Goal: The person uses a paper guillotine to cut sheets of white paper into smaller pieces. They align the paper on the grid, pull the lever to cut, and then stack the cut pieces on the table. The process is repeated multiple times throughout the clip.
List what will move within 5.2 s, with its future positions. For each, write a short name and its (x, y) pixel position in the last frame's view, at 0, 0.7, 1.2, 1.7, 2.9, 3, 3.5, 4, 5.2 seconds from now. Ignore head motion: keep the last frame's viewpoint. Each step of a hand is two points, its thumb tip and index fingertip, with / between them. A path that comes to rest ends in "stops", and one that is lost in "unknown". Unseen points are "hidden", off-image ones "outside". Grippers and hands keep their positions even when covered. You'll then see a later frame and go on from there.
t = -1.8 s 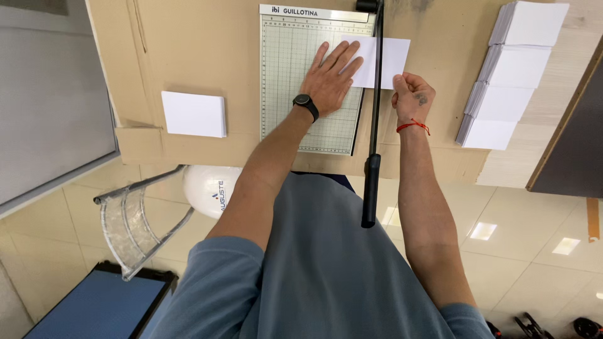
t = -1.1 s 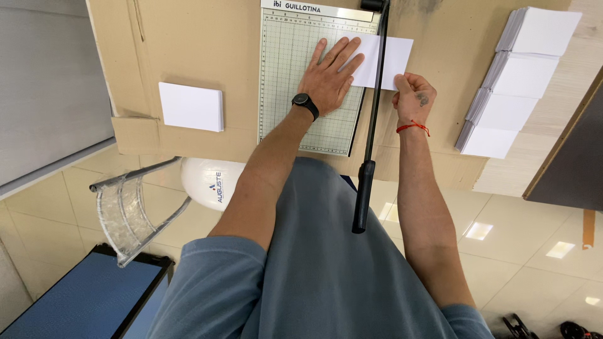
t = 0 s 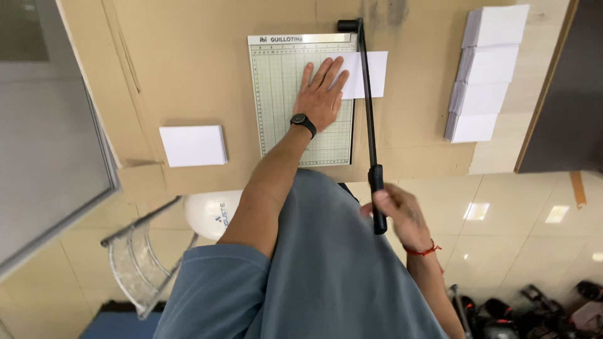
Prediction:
black guillotine lever: (370, 130) (353, 113) (353, 123) stops
white paper sheets: (358, 74) (359, 78) (360, 79) (367, 84) (358, 91) stops
left hand: (340, 93)/(347, 71) (342, 95)/(345, 74) (345, 95)/(346, 73) (346, 128)/(347, 101) (251, 187)/(245, 172) (237, 188)/(230, 174) (185, 189)/(171, 181) (169, 182)/(159, 178) (173, 177)/(179, 178)
right hand: (376, 191)/(371, 200) (345, 187)/(346, 191) (374, 131)/(367, 146) (376, 100)/(374, 104) (226, 177)/(235, 176) (200, 178)/(208, 170) (199, 172)/(179, 155) (198, 170)/(185, 150) (179, 181)/(180, 154)

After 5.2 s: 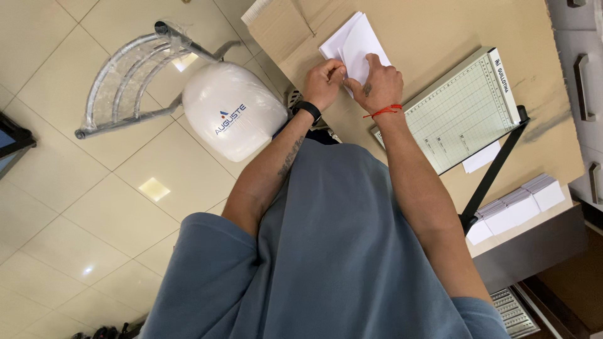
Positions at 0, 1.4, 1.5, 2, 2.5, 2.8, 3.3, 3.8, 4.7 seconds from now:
white paper sheets: (361, 47) (358, 49) (358, 50) (359, 50) (359, 50) (357, 51) (356, 51) (388, 77) (421, 148)
left hand: (342, 68)/(345, 74) (326, 69)/(323, 48) (326, 68)/(324, 48) (329, 67)/(324, 50) (329, 68)/(324, 49) (329, 63)/(330, 54) (343, 30)/(342, 38) (365, 57)/(368, 55) (412, 124)/(404, 130)
right hand: (341, 77)/(367, 58) (348, 64)/(374, 49) (348, 64)/(373, 49) (347, 64)/(374, 51) (345, 64)/(373, 51) (345, 66)/(372, 52) (339, 77)/(369, 57) (400, 100)/(409, 96) (431, 169)/(430, 162)

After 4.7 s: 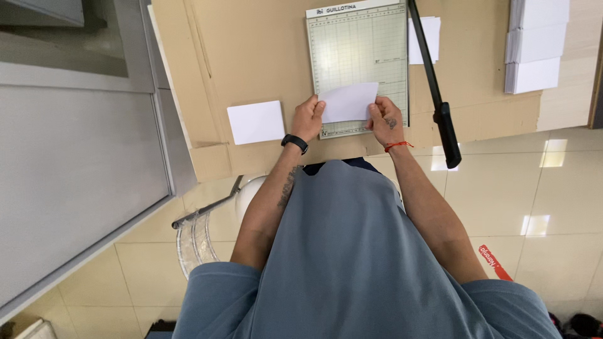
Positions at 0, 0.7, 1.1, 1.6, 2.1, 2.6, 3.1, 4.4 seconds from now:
black guillotine lever: (432, 77) (432, 77) (432, 77) (432, 77) (432, 77) (441, 64) (418, 73) (431, 71)
white paper sheets: (348, 102) (412, 63) (422, 29) (422, 26) (421, 25) (422, 22) (422, 26) hidden
left hand: (320, 100)/(323, 108) (358, 73)/(361, 73) (396, 42)/(402, 25) (407, 42)/(411, 20) (406, 42)/(410, 21) (408, 42)/(411, 20) (409, 46)/(412, 22) (419, 58)/(431, 32)
right hand: (373, 102)/(368, 99) (438, 72)/(436, 73) (444, 38)/(438, 44) (442, 34)/(439, 38) (444, 31)/(440, 38) (448, 128)/(443, 129) (420, 151)/(418, 152) (437, 46)/(441, 48)

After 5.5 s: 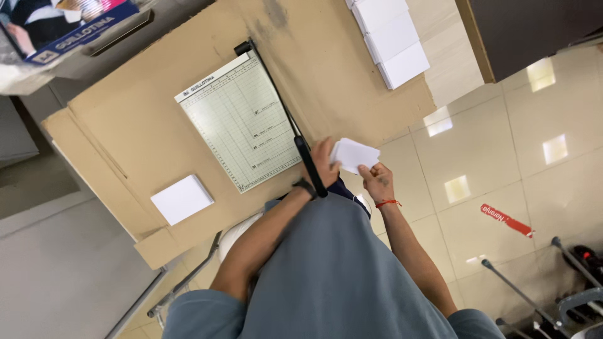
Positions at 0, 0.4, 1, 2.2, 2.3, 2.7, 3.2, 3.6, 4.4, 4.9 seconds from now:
white paper sheets: (355, 155) (280, 163) (254, 155) (252, 151) (252, 152) (294, 164) (386, 112) (406, 73) (409, 68) (405, 66)
left hand: (341, 160)/(332, 134) (263, 171)/(265, 168) (243, 165)/(244, 158) (239, 161)/(243, 153) (241, 161)/(244, 153) (281, 164)/(287, 162) (383, 114)/(375, 114) (402, 76)/(397, 79) (395, 65)/(389, 74) (377, 96)/(378, 101)
right hand: (361, 165)/(362, 167) (284, 165)/(286, 163) (247, 159)/(248, 155) (259, 152)/(251, 150) (259, 153)/(250, 152) (301, 157)/(291, 157) (404, 105)/(409, 83) (423, 57)/(425, 52) (435, 53)/(443, 52) (412, 92)/(413, 93)

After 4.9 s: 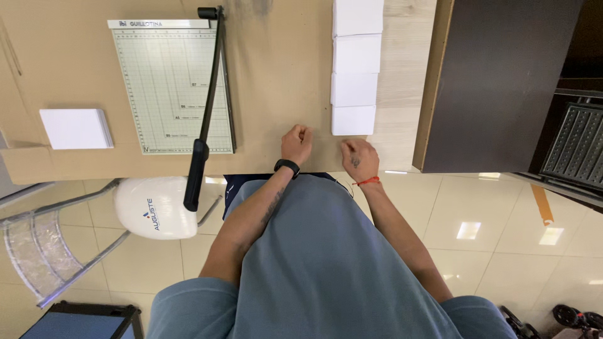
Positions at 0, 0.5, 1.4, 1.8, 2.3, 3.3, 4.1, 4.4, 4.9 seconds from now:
white paper sheets: hidden hidden hidden hidden (19, 129) (35, 124) (35, 122) (41, 119) (34, 121)
left hand: (310, 129)/(311, 134) (287, 154)/(289, 155) (80, 165)/(90, 161) (65, 167)/(74, 165) (46, 159)/(38, 152) (44, 155)/(36, 148) stops
right hand: (341, 143)/(342, 144) (337, 140)/(341, 140) (95, 171)/(107, 170) (57, 148)/(36, 126) (46, 149)/(23, 128) (63, 145)/(33, 122) (51, 139)/(34, 115) (67, 141)/(32, 112) (61, 144)/(28, 116)

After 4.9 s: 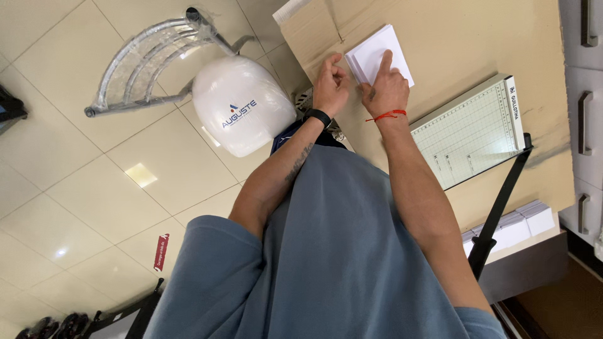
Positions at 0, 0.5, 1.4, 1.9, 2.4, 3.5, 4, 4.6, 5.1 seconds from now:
black guillotine lever: (497, 207) (497, 207) (497, 207) (497, 207) (497, 207) (497, 207) (519, 241) (463, 198) (476, 222)
white paper sheets: (381, 57) (380, 61) (421, 118) (449, 173) (488, 186) (501, 186) (503, 188) stops
left hand: (344, 77)/(341, 56) (354, 44)/(355, 56) (403, 98)/(403, 97) (437, 157)/(438, 154) (500, 176)/(508, 167) (489, 183)/(506, 178) (488, 188)/(502, 180) (484, 188)/(500, 180) (488, 189)/(505, 183)
right hand: (360, 85)/(388, 53) (360, 91)/(385, 58) (420, 146)/(416, 145) (442, 191)/(441, 191) (487, 206)/(486, 205) (497, 205)/(492, 204) (501, 279)/(467, 258) (411, 230)/(403, 233) (476, 232)/(460, 234)

